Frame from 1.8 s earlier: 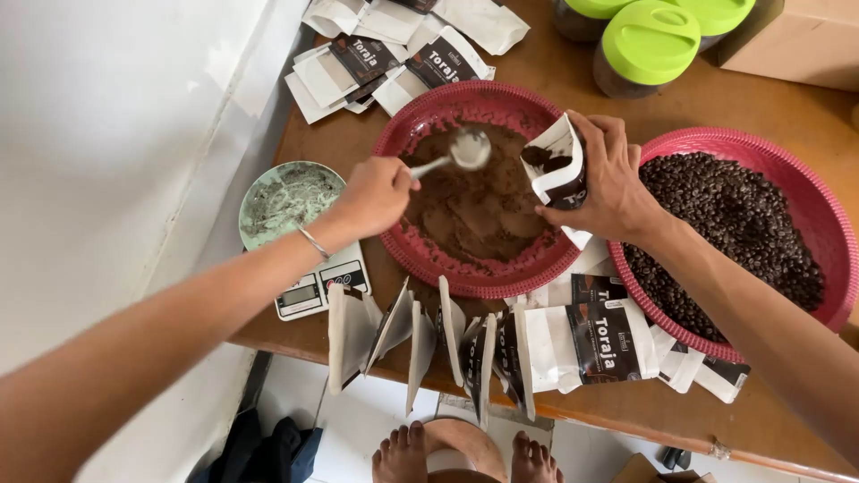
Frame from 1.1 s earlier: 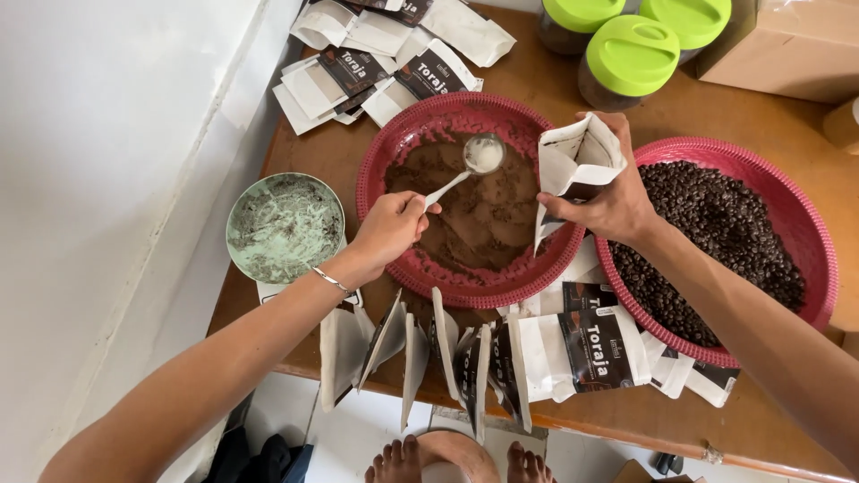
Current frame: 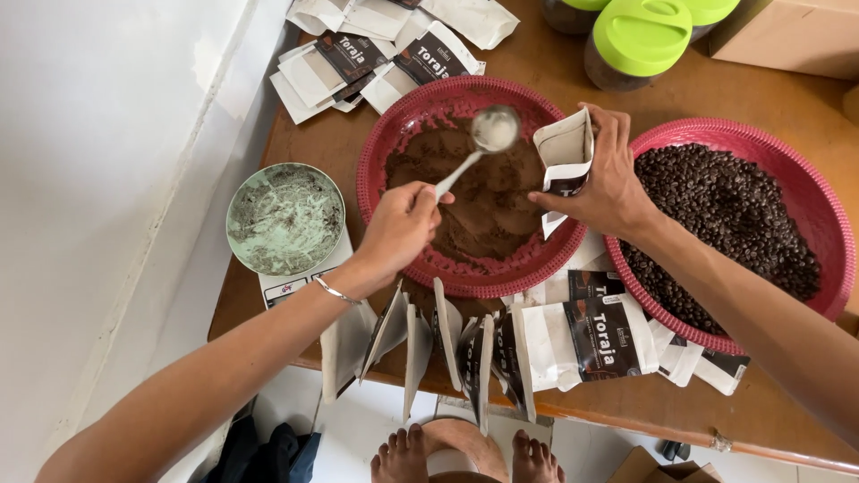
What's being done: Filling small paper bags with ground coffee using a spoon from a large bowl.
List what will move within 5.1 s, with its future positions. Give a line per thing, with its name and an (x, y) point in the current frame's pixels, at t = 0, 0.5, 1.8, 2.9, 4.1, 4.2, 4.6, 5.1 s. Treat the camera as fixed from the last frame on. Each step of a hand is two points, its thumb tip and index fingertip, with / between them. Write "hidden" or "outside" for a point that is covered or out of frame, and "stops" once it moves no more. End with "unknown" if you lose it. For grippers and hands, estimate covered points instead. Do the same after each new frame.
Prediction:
metal spoon: (474, 156) (466, 177) (377, 162) (395, 204) (442, 164) (451, 166) (453, 161) (465, 190)
white and brown Toraja paper pouch: (564, 172) (614, 174) (612, 189) (606, 189) (599, 196) (602, 197) (623, 207) (616, 204)
left hand: (431, 193)/(454, 204) (431, 182)/(432, 200) (337, 164)/(339, 187) (360, 211)/(363, 224) (412, 182)/(411, 191) (416, 175)/(418, 190) (426, 166)/(421, 183) (429, 191)/(422, 218)
right hand: (531, 200)/(582, 104) (578, 205)/(636, 111) (583, 221)/(628, 127) (580, 225)/(619, 127) (576, 238)/(607, 135) (580, 238)/(611, 136) (598, 244)/(634, 146) (594, 241)/(627, 143)

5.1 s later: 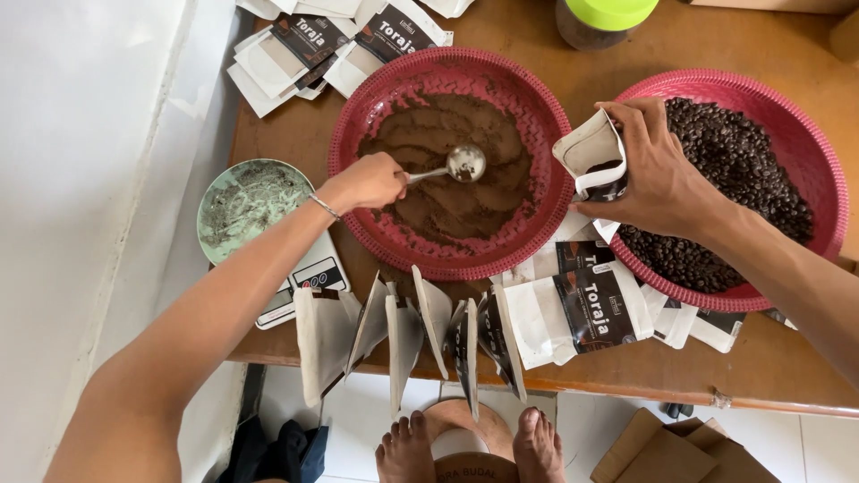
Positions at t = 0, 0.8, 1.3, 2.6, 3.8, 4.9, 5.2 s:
metal spoon: (442, 170) (462, 181) (438, 150) (456, 177) (378, 180) (392, 204) (356, 168)
left hand: (405, 175)/(400, 204) (418, 174)/(417, 186) (404, 156)/(398, 175) (423, 178)/(410, 205) (338, 185)/(331, 203) (352, 194)/(333, 218) (310, 162)/(294, 187)
right hand: (575, 212)/(601, 104) (592, 216)/(619, 107) (582, 219)/(610, 107) (579, 218)/(599, 111) (568, 217)/(586, 108) (565, 221)/(582, 114) (571, 224)/(586, 118)

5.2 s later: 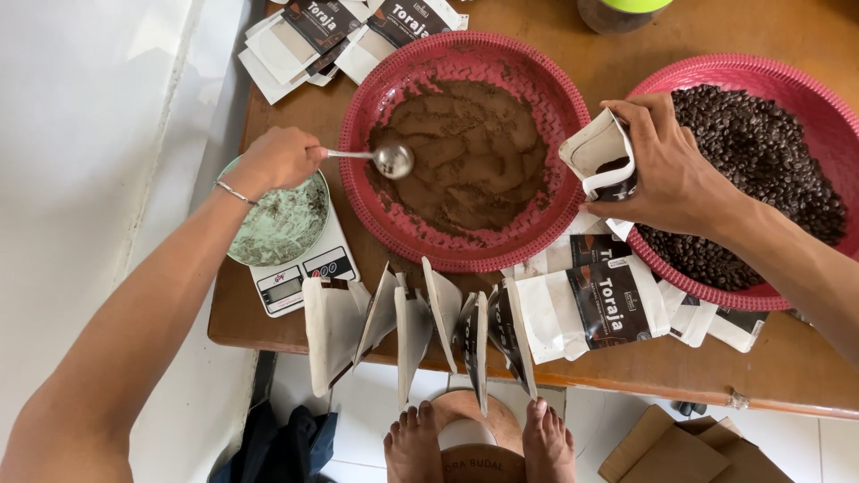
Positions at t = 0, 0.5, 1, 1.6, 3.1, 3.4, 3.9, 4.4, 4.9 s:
metal spoon: (368, 156) (360, 165) (348, 160) (356, 153) (404, 139) (422, 109) (468, 96) (503, 85) (488, 32)
white and brown Toraja paper pouch: (604, 169) (603, 167) (594, 166) (581, 176) (553, 178) (531, 178) (535, 170) (548, 158) (574, 125)
left hand: (322, 149)/(306, 174) (323, 169)/(322, 192) (320, 158)/(314, 197) (322, 162)/(324, 164) (367, 143)/(372, 167) (376, 129)/(380, 163) (425, 144)/(410, 174) (433, 150)/(426, 164) (421, 125)/(428, 130)
right hand: (587, 214)/(607, 105) (588, 213)/(610, 103) (577, 212)/(598, 104) (567, 218)/(583, 113) (536, 213)/(545, 116) (512, 209)/(519, 117) (505, 185)/(526, 102) (517, 183)/(542, 86) (533, 170)/(589, 49)

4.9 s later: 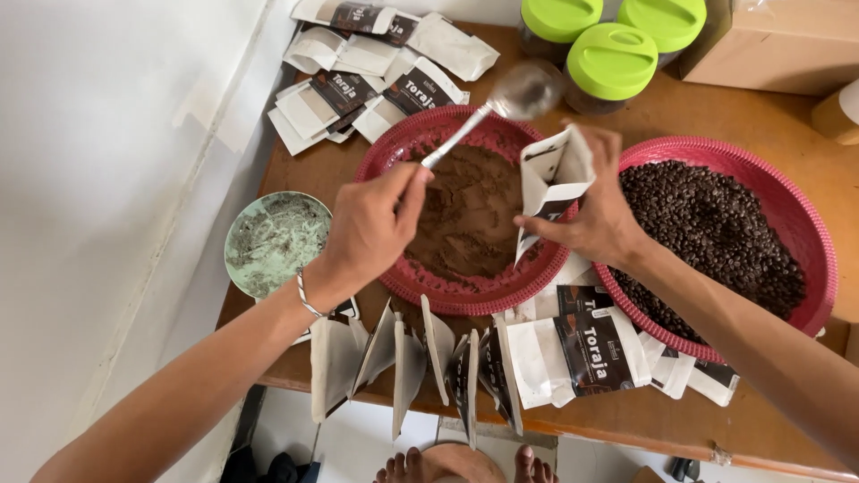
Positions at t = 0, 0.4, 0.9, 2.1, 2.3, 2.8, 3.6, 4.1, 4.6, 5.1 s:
metal spoon: (482, 113) (471, 110) (486, 141) (478, 154) (476, 154) (411, 175) (380, 188) (385, 187) (403, 166) (398, 176)
white and brown Toraja paper pouch: (553, 188) (609, 286) (600, 305) (567, 294) stops
left hand: (424, 182)/(429, 186) (418, 163)/(427, 178) (432, 183)/(438, 199) (428, 180)/(430, 200) (433, 177)/(432, 202) (381, 180)/(364, 208) (345, 210)/(353, 228) (347, 223)/(361, 233) (383, 178)/(372, 204) (374, 194)/(360, 213)
right hand: (520, 224)/(565, 129) (566, 309)/(639, 240) (548, 326)/(624, 267) outside outside outside/(542, 454) (543, 442)/(549, 457) (544, 446)/(553, 457) (540, 456)/(552, 460) (526, 472)/(540, 459)

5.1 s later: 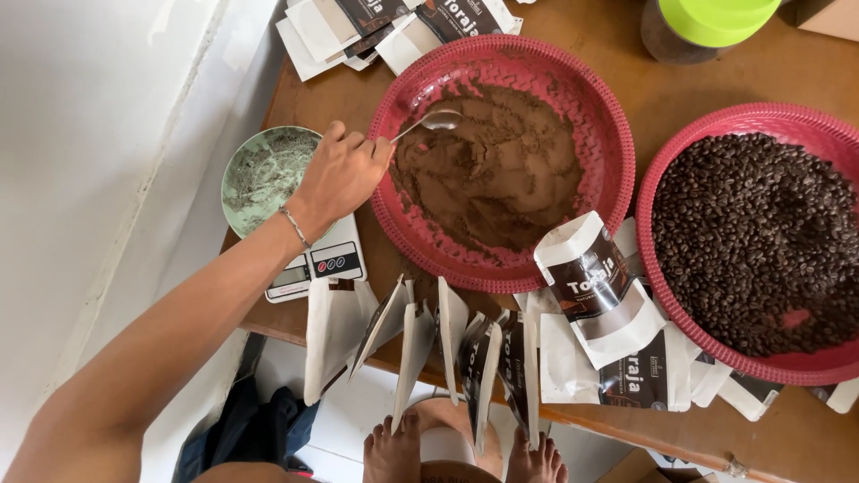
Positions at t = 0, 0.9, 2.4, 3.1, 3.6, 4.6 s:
metal spoon: (417, 123) (408, 160) (391, 143) (420, 158) (426, 135) (455, 230)
left hand: (388, 143)/(370, 164) (378, 195)/(387, 213) (380, 173)/(387, 199) (392, 174)/(396, 189) (391, 147)/(374, 158) (422, 214)/(417, 212)
right hand: (514, 439)/(530, 427) (526, 427)/(546, 432) (529, 424)/(543, 424) (534, 426)/(532, 426) (367, 434)/(388, 431) (579, 247)/(597, 190)

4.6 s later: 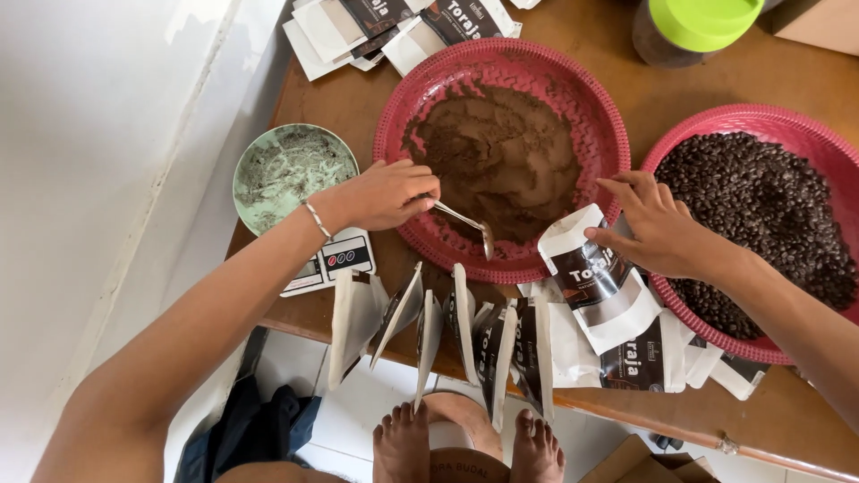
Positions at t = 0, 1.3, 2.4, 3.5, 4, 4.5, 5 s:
metal spoon: (464, 220) (413, 195) (400, 154) (393, 141) (401, 163) (412, 145) (426, 122)
left hand: (434, 204)/(428, 203) (383, 170)/(392, 167) (376, 114)/(369, 120) (382, 163)/(362, 175) (400, 202)/(390, 208) (393, 168)/(387, 197) (395, 158)/(375, 166)
right hand: (584, 232)/(599, 181) (562, 280)/(590, 193) (565, 274)/(589, 193) (556, 273)/(582, 199) stops

